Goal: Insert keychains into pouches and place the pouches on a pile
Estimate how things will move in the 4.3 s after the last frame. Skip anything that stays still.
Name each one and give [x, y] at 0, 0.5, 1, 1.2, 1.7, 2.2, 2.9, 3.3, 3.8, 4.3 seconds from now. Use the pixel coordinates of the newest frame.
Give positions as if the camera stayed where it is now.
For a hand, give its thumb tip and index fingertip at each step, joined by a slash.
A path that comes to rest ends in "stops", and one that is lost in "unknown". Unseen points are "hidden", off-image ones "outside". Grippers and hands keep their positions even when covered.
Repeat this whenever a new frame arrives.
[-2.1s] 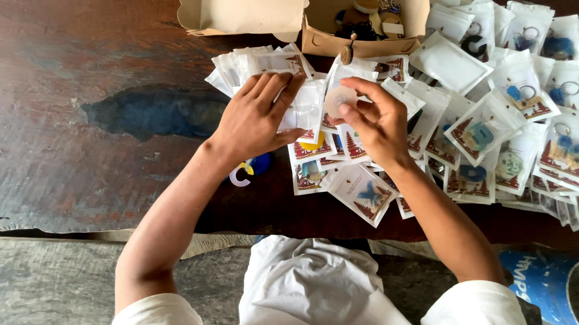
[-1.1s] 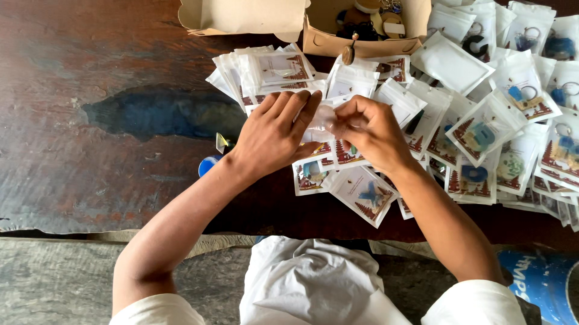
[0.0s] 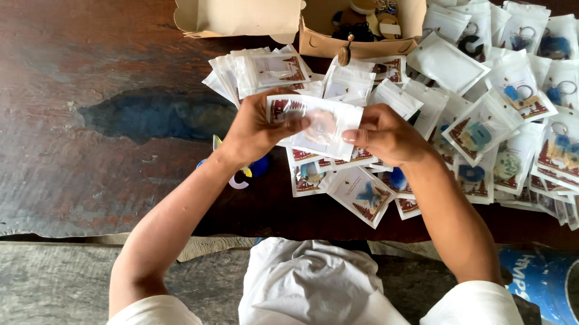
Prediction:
pale pink round keychain: [318, 125] [305, 132] [296, 107] [318, 137] [306, 168] [347, 145] [385, 127] stops
white printed zip pouch: [314, 125] [320, 133] [309, 102] [326, 126] [310, 156] [350, 127] [384, 114] stops
white printed zip pouch: hidden hidden hidden hidden hidden hidden [265, 72] [259, 73] [270, 76] [274, 80]
left hand: [306, 129]/[307, 114] [304, 124]/[318, 113] [286, 93]/[298, 83] [300, 103]/[310, 125] [311, 128]/[316, 120] [257, 111]/[280, 80] [216, 68]/[218, 61] [219, 67]/[220, 63] [250, 67]/[241, 64] [280, 103]/[279, 54]
right hand: [347, 139]/[337, 128] [322, 145]/[326, 130] [366, 97]/[340, 105] [355, 105]/[354, 114] [323, 139]/[328, 146] [367, 113]/[363, 121] [284, 100]/[277, 80] [276, 93]/[279, 93] [274, 83]/[290, 80] [275, 107]/[280, 100]

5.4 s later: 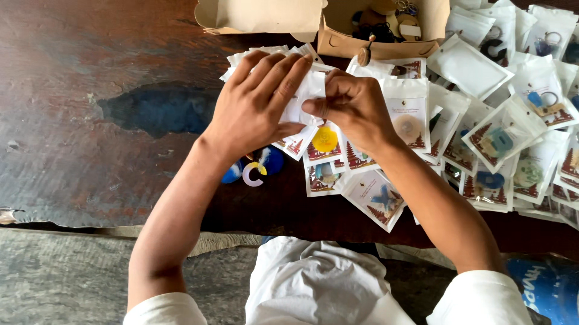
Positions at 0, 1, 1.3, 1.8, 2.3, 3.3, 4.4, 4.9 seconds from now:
small blue round keychain: hidden hidden hidden [274, 119] [284, 119] [319, 101] hidden [316, 114]
white printed zip pouch: [294, 97] [241, 59] [252, 66] [256, 69] [256, 68] [300, 103] [304, 111] [308, 113]
left hand: [310, 131]/[305, 56] [257, 81]/[243, 28] [268, 91]/[256, 32] [271, 93]/[262, 38] [271, 93]/[264, 36] [308, 125]/[318, 72] [317, 131]/[324, 79] [321, 139]/[327, 82]
right hand: [305, 110]/[328, 115] [272, 134]/[273, 124] [281, 132]/[289, 124] [276, 124]/[281, 122] [288, 124]/[282, 112] [324, 107]/[324, 91] [316, 123]/[314, 115] [318, 121]/[321, 123]

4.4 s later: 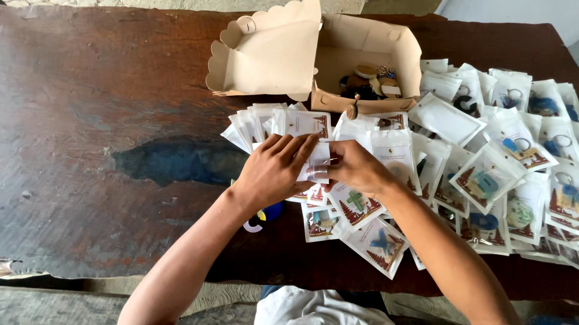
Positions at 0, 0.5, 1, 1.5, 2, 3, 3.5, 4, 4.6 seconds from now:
small blue round keychain: hidden [312, 163] [309, 164] [314, 158] [319, 152] [334, 147] [331, 154] [328, 161] [323, 189]
white printed zip pouch: [300, 161] [305, 163] [306, 160] [317, 156] [316, 132] [330, 135] [331, 140] [331, 148] [322, 177]
left hand: [313, 178]/[318, 133] [317, 186]/[320, 135] [326, 182]/[320, 128] [319, 181]/[312, 127] [301, 139]/[302, 141] [309, 148]/[309, 169] [311, 151]/[310, 171] [316, 160]/[312, 179] [318, 155]/[323, 159]
right hand: [312, 171]/[310, 164] [314, 169]/[317, 171] [314, 163]/[318, 164] [326, 150]/[323, 157] [332, 139]/[328, 147] [340, 143]/[336, 153] [336, 150]/[337, 150] [336, 151]/[335, 149] [330, 162]/[335, 177]

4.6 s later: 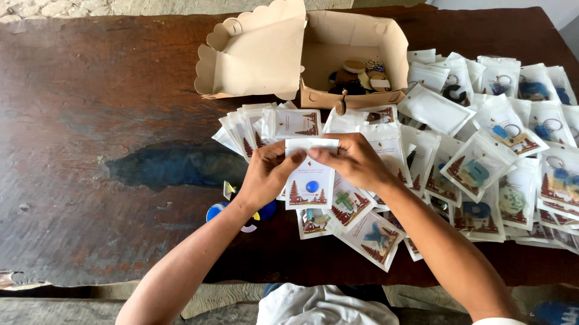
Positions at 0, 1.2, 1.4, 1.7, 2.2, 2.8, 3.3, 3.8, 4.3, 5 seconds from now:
small blue round keychain: [312, 186] [398, 158] [407, 147] [400, 149] stops
white printed zip pouch: [310, 173] [396, 149] [406, 138] [401, 140] stops
blue and white round keychain: [265, 209] [265, 209] [265, 209] [265, 209] [265, 209] [265, 209] [265, 209] [265, 209] [264, 206] [321, 151]
white printed zip pouch: hidden hidden [268, 119] [268, 123] [300, 149] [281, 154] [290, 148] [233, 110] [236, 114] [271, 136]
left hand: [304, 152]/[309, 156] [285, 143]/[266, 110] [279, 139]/[277, 123] [254, 122]/[270, 115] [276, 138]/[296, 137] [270, 135]/[288, 119] [306, 166]/[294, 116] [254, 123]/[249, 89] [253, 129]/[254, 92] [287, 151]/[286, 112]
right hand: [318, 158]/[324, 173] [397, 129]/[414, 141] [411, 122]/[428, 113] [427, 104]/[448, 88] [309, 145]/[312, 121] [304, 144]/[298, 143] [302, 144]/[305, 151] [269, 203]/[255, 177] [269, 220]/[257, 195] [317, 154]/[318, 125]

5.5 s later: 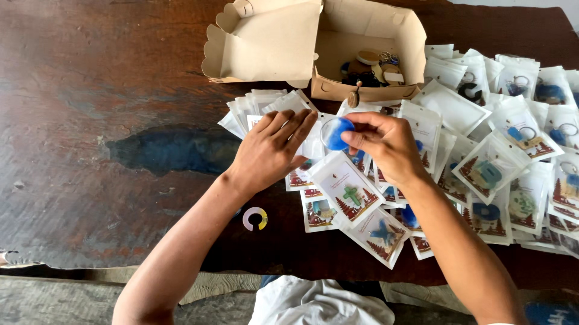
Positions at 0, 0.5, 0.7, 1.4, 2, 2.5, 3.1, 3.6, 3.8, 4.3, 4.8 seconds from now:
blue and white round keychain: [337, 134] [323, 148] [317, 154] [320, 142] [315, 153] [312, 154] [327, 169] [323, 189] [323, 189] [386, 155] [422, 148]
white printed zip pouch: [294, 135] [308, 151] [315, 153] [321, 142] [329, 150] [330, 151] [332, 151] [325, 173] [325, 173] [388, 135] [419, 135]
left hand: [307, 154]/[313, 114] [328, 170]/[335, 137] [331, 180]/[337, 132] [309, 135]/[304, 143] [314, 148]/[319, 146] [306, 166]/[320, 144] [308, 132]/[311, 128] [317, 150]/[320, 143] [310, 146]/[320, 138] [251, 107]/[262, 86] [295, 121]/[266, 100]
right hand: [343, 136]/[342, 119] [320, 161]/[322, 142] [328, 165]/[325, 158] [340, 149]/[337, 147] [328, 154]/[333, 142] [333, 157]/[340, 150] [350, 130]/[348, 143] [329, 157]/[344, 174] [336, 152]/[352, 172] [404, 109]/[408, 118] [443, 104]/[456, 101]

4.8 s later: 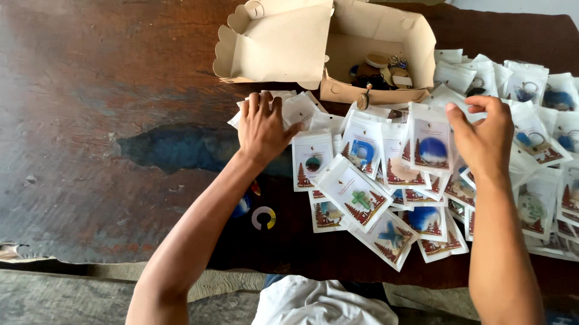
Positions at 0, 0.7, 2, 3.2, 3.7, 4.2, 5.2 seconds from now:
white printed zip pouch: [294, 110] [288, 98] [326, 155] [232, 93] [236, 96] [247, 98] [306, 148]
blue round keychain: [240, 206] [240, 206] hidden [227, 201] [240, 190] [272, 178] [347, 152]
left hand: [303, 122]/[274, 100] [273, 100]/[271, 84] [355, 183]/[356, 147] [268, 104]/[245, 62] [271, 106]/[248, 64] [281, 113]/[259, 68] [342, 170]/[342, 127]
right hand: [452, 107]/[465, 104] [458, 103]/[463, 101] [354, 174]/[361, 179] [236, 229]/[237, 192] [258, 185]/[250, 185] [286, 186]/[278, 174] [346, 159]/[342, 138]

